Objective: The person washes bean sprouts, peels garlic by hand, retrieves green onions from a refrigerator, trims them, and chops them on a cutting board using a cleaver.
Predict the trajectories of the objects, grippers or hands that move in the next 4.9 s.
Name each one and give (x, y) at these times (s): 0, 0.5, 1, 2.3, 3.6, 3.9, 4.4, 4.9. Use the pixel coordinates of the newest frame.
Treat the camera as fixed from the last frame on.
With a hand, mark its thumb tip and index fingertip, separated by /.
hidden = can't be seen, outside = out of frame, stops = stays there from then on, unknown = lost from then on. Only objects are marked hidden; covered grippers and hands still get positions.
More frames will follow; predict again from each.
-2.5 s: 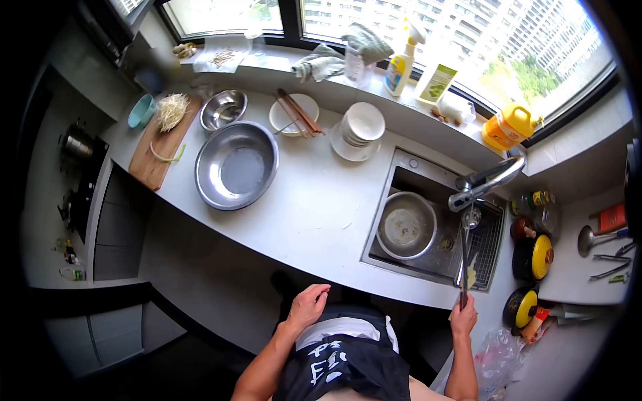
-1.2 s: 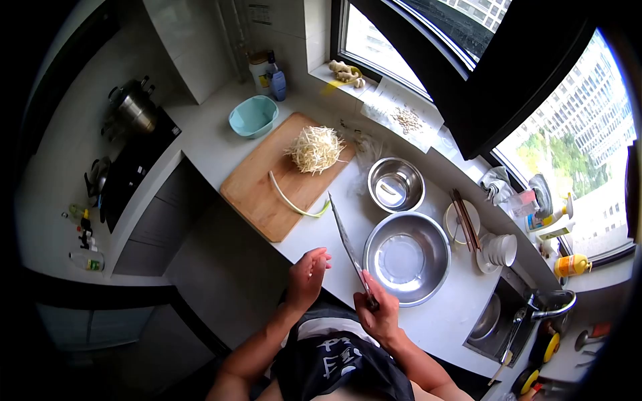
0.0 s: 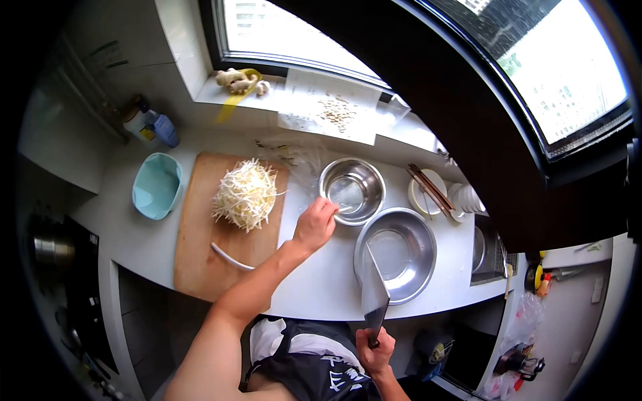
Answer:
steel cleaver with wooden handle: (374, 289) (285, 294) (242, 287) (233, 293) (221, 288) (222, 291) (217, 290) (216, 286)
short white green onion piece: (342, 210) (227, 288) (202, 280) (196, 281) (185, 280) stops
left hand: (332, 217)/(336, 211) (227, 282)/(228, 279) (212, 276)/(213, 272) (216, 280)/(215, 276) (203, 281)/(205, 274) stops
right hand: (358, 332)/(367, 325) (310, 326)/(306, 308) (264, 319)/(265, 304) (261, 317)/(260, 304) (246, 312)/(245, 300) (247, 315)/(246, 304) (240, 313)/(240, 302) (237, 309)/(237, 297)

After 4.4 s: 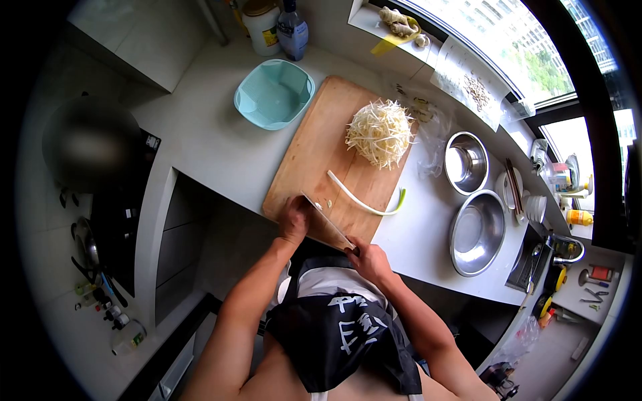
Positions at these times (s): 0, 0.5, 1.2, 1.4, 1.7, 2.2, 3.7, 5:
left hand: (308, 210)/(313, 202) (304, 210)/(311, 200) (299, 212)/(304, 205) (299, 213)/(302, 206) (300, 214)/(300, 211) (301, 214)/(302, 208) (306, 214)/(307, 210) (292, 188)/(294, 180)

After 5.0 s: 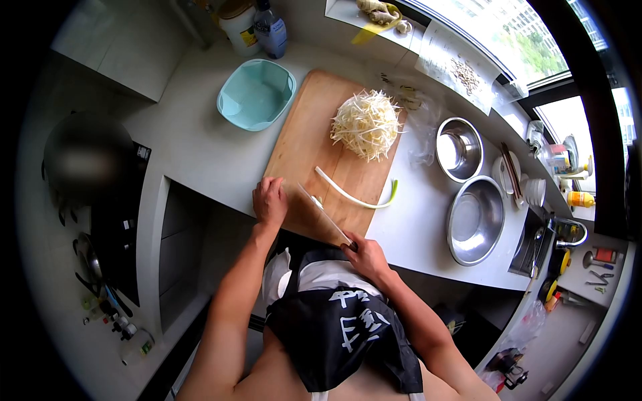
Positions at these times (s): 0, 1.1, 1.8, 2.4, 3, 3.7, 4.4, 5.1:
steel cleaver with wooden handle: (325, 216) (382, 205) (314, 213) (311, 210) (313, 200) (310, 198) stops
long green onion stalk: (353, 199) (322, 192) (262, 214) (265, 218) stops
left hand: (280, 188)/(281, 179) (296, 189)/(299, 186) (256, 234)/(256, 235) (285, 203)/(282, 204) (299, 197)/(293, 190) (292, 199)/(292, 192) stops
right hand: (344, 248)/(345, 233) (386, 246)/(391, 231) (337, 245)/(338, 229) (333, 243)/(334, 228) (328, 237)/(330, 224) (325, 235)/(327, 222) stops

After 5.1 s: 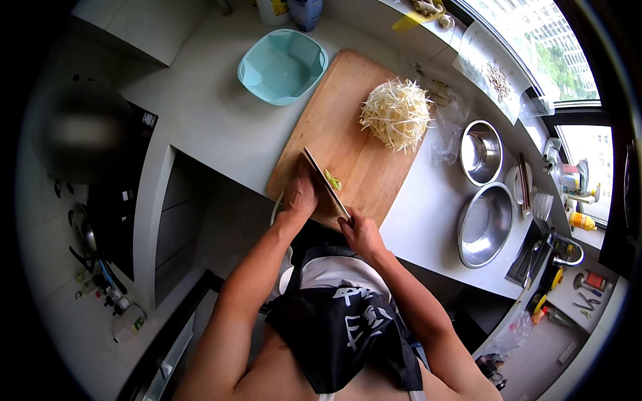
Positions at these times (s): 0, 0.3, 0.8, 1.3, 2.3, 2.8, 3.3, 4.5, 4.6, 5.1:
steel cleaver with wooden handle: (327, 184) (330, 190) (322, 196) (332, 200) (331, 199) (328, 187) (329, 193) (327, 188) (329, 188) (332, 197)
long green onion stalk: (278, 203) (279, 202) (274, 212) (271, 207) (271, 206) (270, 206) (270, 207) (269, 207) stops
left hand: (311, 181)/(308, 171) (312, 177)/(309, 170) (297, 180)/(300, 177) (308, 184)/(311, 178) (308, 182)/(309, 176) (304, 184)/(306, 178) (304, 184)/(305, 177) (302, 191)/(313, 184) stops
right hand: (342, 222)/(344, 212) (346, 228)/(348, 218) (343, 225)/(345, 214) (353, 231)/(355, 220) (355, 229)/(357, 217) (349, 222)/(353, 212) (357, 221)/(358, 212) (348, 218)/(350, 212) (350, 219)/(353, 212) (356, 227)/(358, 221)

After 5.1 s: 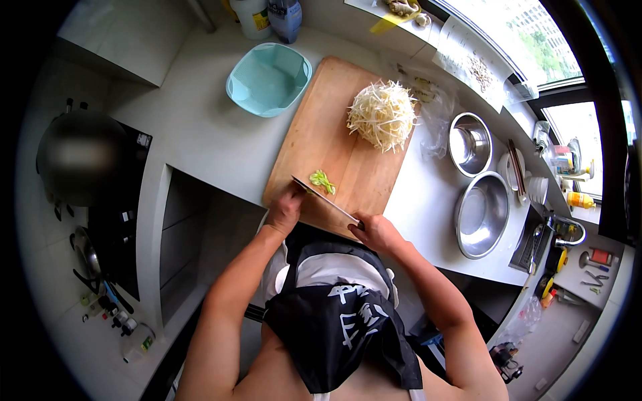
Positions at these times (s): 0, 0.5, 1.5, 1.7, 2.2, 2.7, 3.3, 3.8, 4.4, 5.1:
steel cleaver with wooden handle: (326, 202) (326, 200) (343, 210) (340, 213) (373, 175) (377, 175) (383, 182) stops
long green onion stalk: (264, 220) (279, 214) (310, 204) (304, 197) (302, 207) (336, 210) (425, 235) (463, 136) (470, 143) (470, 143)
left hand: (297, 197)/(305, 190) (280, 194)/(285, 187) (337, 178)/(336, 181) (329, 167)/(328, 171) (317, 163)/(319, 163) (339, 165)/(341, 169) (419, 220)/(416, 211) (389, 288)/(388, 284) (464, 272)/(466, 262) (487, 302)/(485, 299)
right hand: (352, 228)/(354, 222) (357, 229)/(357, 219) (372, 228)/(367, 214) (373, 231)/(369, 217) (383, 212)/(393, 192) (385, 209)/(396, 193) (428, 240)/(424, 232) (475, 149)/(470, 146) (461, 284)/(465, 275) (476, 338)/(470, 337)

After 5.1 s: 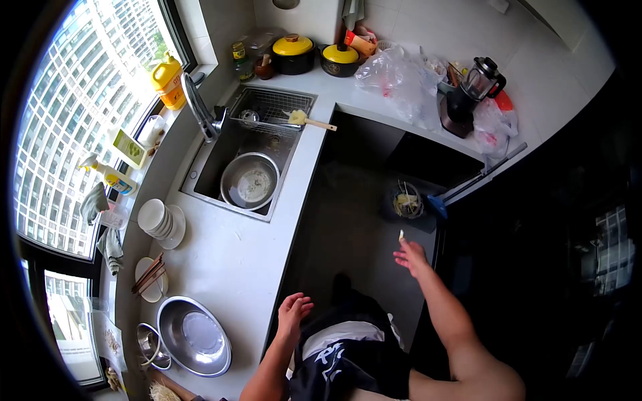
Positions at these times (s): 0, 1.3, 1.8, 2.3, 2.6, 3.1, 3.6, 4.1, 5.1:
left hand: (301, 299)/(302, 294) (238, 237)/(234, 240) (285, 183)/(281, 182) (338, 144)/(330, 137) (346, 143)/(340, 140) (317, 182)/(314, 176) (309, 245)/(313, 251) (384, 346)/(384, 345) outside
right hand: (401, 240)/(402, 243) (349, 166)/(348, 168) (336, 153)/(335, 156) (339, 145)/(338, 148) (383, 152)/(382, 153) (353, 160)/(351, 160) (364, 161)/(358, 158) (298, 284)/(290, 283) outside

